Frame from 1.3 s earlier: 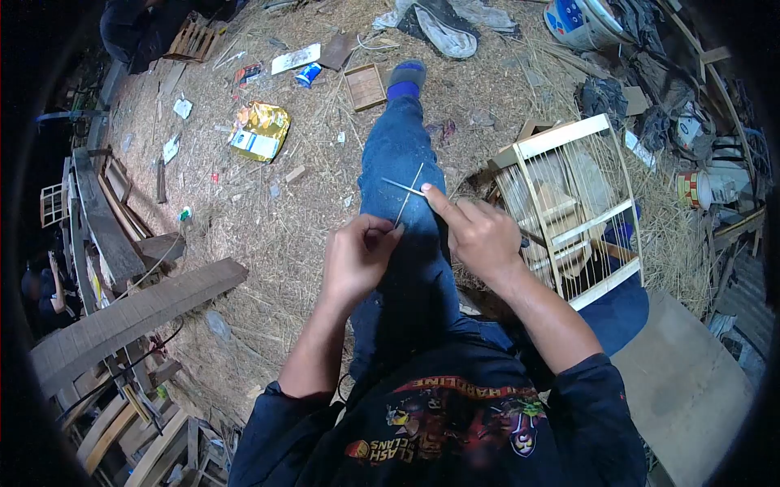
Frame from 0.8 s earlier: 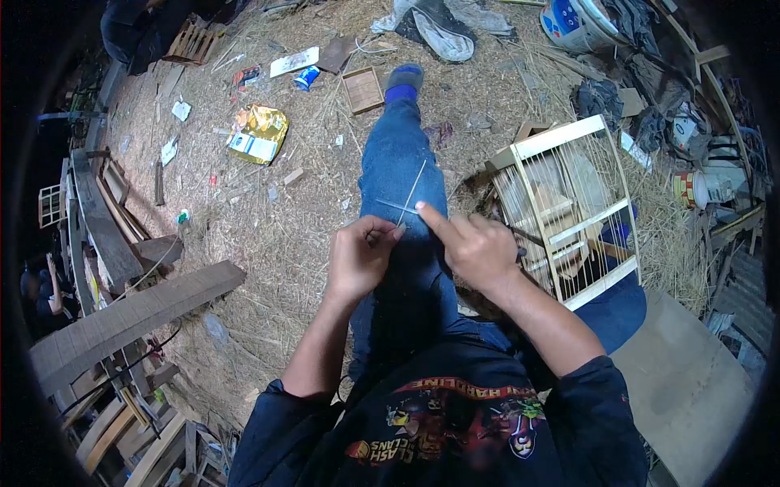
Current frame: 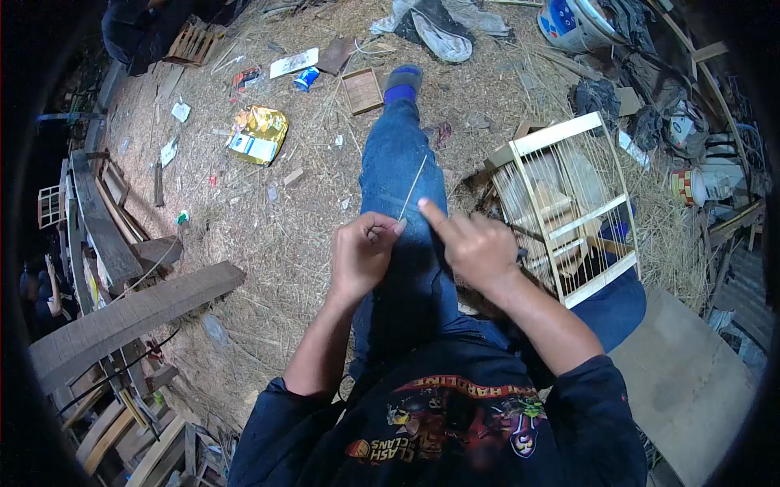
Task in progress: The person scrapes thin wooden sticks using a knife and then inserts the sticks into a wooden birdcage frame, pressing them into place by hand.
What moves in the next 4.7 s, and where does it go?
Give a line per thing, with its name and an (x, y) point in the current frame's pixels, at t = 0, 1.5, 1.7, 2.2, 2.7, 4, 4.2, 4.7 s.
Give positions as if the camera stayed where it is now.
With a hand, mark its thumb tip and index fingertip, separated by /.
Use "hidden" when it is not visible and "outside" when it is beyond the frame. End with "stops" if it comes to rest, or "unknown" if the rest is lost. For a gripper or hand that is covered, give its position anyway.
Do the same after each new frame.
thin wooden stick: (407, 200) (405, 170) (405, 171) (406, 171) (409, 173) (405, 182) stops
knife with dark handle: (416, 209) (424, 166) (423, 165) (421, 171) (416, 179) (413, 184) (405, 195) (411, 193)
left hand: (399, 225)/(393, 229) (396, 188)/(385, 196) (397, 194)/(387, 207) (397, 193)/(392, 207) (399, 194)/(393, 205) (389, 208)/(390, 215) stops
right hand: (448, 230)/(425, 203) (454, 193)/(429, 159) (453, 194)/(429, 160) (456, 199)/(426, 166) (454, 200)/(425, 170) (451, 206)/(419, 176) (443, 212)/(418, 184) (448, 213)/(422, 183)

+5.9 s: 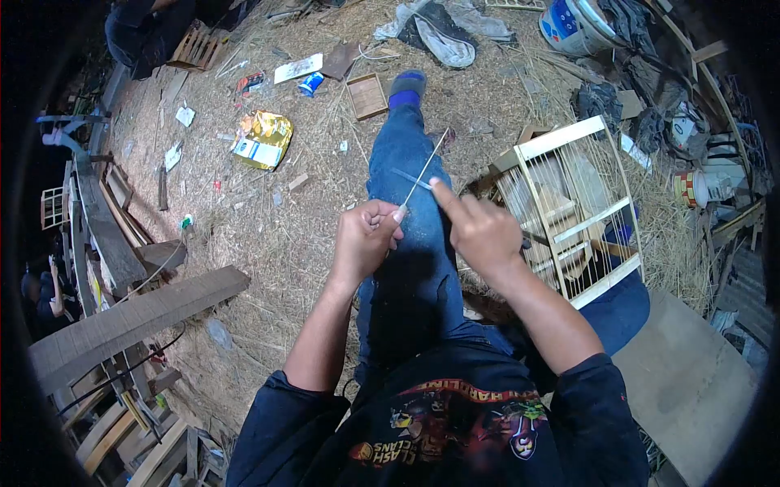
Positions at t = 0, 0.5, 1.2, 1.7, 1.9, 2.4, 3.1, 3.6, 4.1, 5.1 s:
thin wooden stick: (414, 186) (415, 186) (415, 187) (416, 189) (415, 189) (458, 218) (487, 234) (587, 260) (606, 266) (594, 282)
knife with dark handle: (428, 186) (422, 192) (412, 206) (415, 200) (446, 169) (514, 188) (527, 282) (632, 314) (580, 263) hidden
left hand: (400, 211)/(401, 217) (400, 212)/(402, 216) (401, 212)/(403, 217) (403, 213)/(404, 216) (403, 214)/(404, 215) (452, 240)/(449, 237) (494, 232)/(495, 229) (585, 269)/(578, 273) (605, 271)/(600, 272) (602, 273)/(597, 271)
right hand: (455, 217)/(432, 188) (455, 220)/(429, 189) (456, 223)/(427, 194) (458, 214)/(428, 186) (464, 195)/(452, 163) (477, 186)/(480, 196) (532, 295)/(529, 272) (642, 308)/(636, 305) (573, 260)/(569, 265) (561, 242)/(556, 243)

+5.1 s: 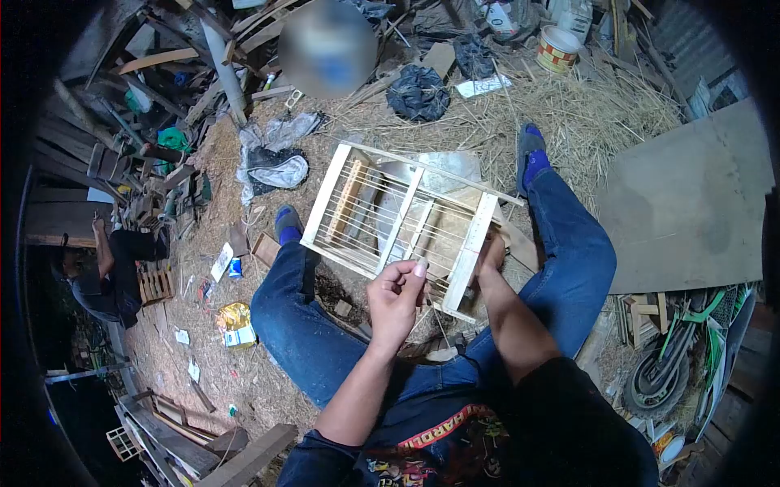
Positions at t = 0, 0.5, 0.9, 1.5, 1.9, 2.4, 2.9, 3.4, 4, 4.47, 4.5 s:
thin wooden stick: (424, 280) (404, 270) (395, 274) (395, 265) (406, 275) (399, 280) (403, 288) (489, 210) stops
left hand: (420, 267)/(423, 267) (399, 276)/(402, 275) (381, 258)/(385, 260) (357, 247)/(367, 240) (375, 256)/(377, 251) (361, 247)/(372, 257) (370, 254)/(374, 266) (339, 219)/(333, 211) (330, 187)/(328, 178) stops
right hand: (477, 229)/(477, 231) (490, 238)/(492, 233) (417, 283)/(417, 280) (439, 284)/(439, 285) (438, 289)/(436, 293) (428, 297)/(433, 297) (419, 297)/(424, 296) (504, 214)/(503, 212) stops

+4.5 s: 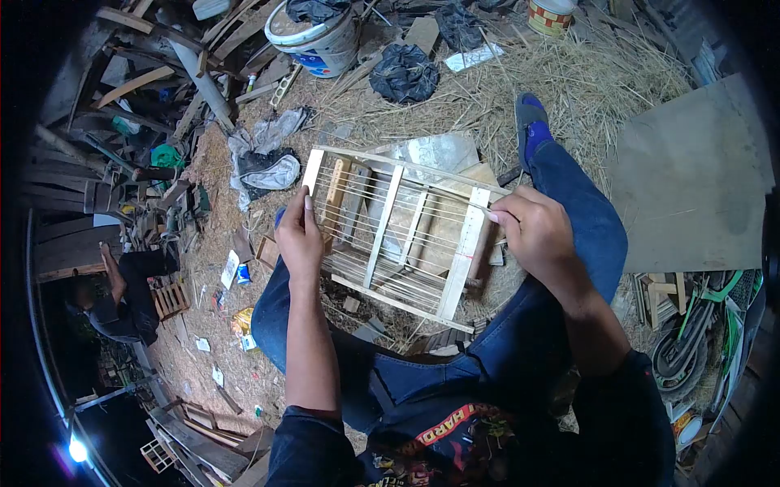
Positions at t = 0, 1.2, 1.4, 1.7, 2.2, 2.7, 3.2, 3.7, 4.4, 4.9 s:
thin wooden stick: (485, 209) (484, 211) (485, 210) (486, 207) (473, 204) (461, 197) (446, 191) (416, 183) (426, 186) (383, 177)
right hand: (499, 213)/(499, 210) (497, 215)/(498, 212) (497, 212)/(497, 210) (500, 208)/(498, 208) (486, 206)/(490, 205) (470, 198)/(474, 193) (452, 190)/(458, 186) (424, 184)/(429, 182) (438, 185)/(439, 183) (389, 172)/(391, 166)

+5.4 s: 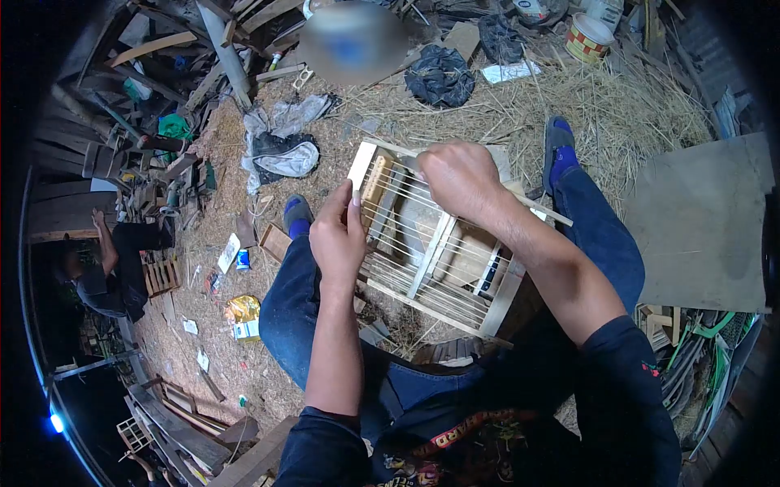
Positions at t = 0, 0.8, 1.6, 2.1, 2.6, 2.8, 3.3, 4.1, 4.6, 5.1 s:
thin wooden stick: (417, 170) (406, 166) (399, 163) (399, 163) (480, 194) (490, 199) (495, 197) (508, 202) (508, 202) (511, 208)
left hand: (352, 196)/(347, 181) (360, 168)/(355, 156) (362, 168)/(354, 157) (361, 168)/(353, 153) (362, 168)/(354, 153) (364, 166)/(357, 152) (373, 156)/(366, 141) (426, 105)/(401, 123) (425, 98)/(410, 113) (432, 99)/(417, 112)
right hand: (438, 174)/(436, 173) (416, 169)/(424, 168) (420, 169)/(421, 166) (417, 168)/(420, 166) (500, 187)/(505, 188) (517, 211)/(523, 208) (530, 219)/(530, 212) (536, 238)/(539, 237) (537, 239)/(539, 240) (536, 242)/(540, 248)

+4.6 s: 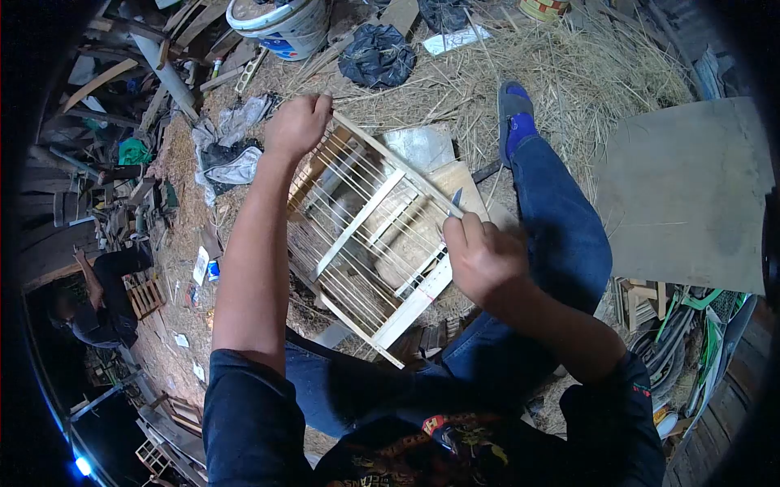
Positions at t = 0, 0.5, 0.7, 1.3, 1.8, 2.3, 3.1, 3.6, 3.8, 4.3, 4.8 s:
thin wooden stick: (422, 203) (427, 209) (429, 212) (431, 219) (431, 221) (444, 233) (491, 309) (463, 380) (440, 375) (337, 337) (294, 350)
left hand: (327, 96)/(319, 113) (334, 95)/(325, 111) (338, 95)/(327, 111) (417, 182)/(413, 146) (416, 182)/(405, 156) (415, 178)/(403, 154) (423, 190)/(424, 157) (407, 379)/(402, 364) (381, 376)/(378, 365) (321, 344)/(320, 338) (289, 370)/(292, 358)
right hand: (461, 241)/(462, 244) (462, 244)/(464, 252) (462, 251)/(467, 255) (461, 252)/(464, 253) (463, 254)/(465, 255) (477, 275)/(481, 278) (527, 351)/(535, 351) (520, 395)/(545, 390) (513, 378)/(530, 376) (522, 291)/(492, 312) (440, 250)/(451, 232)

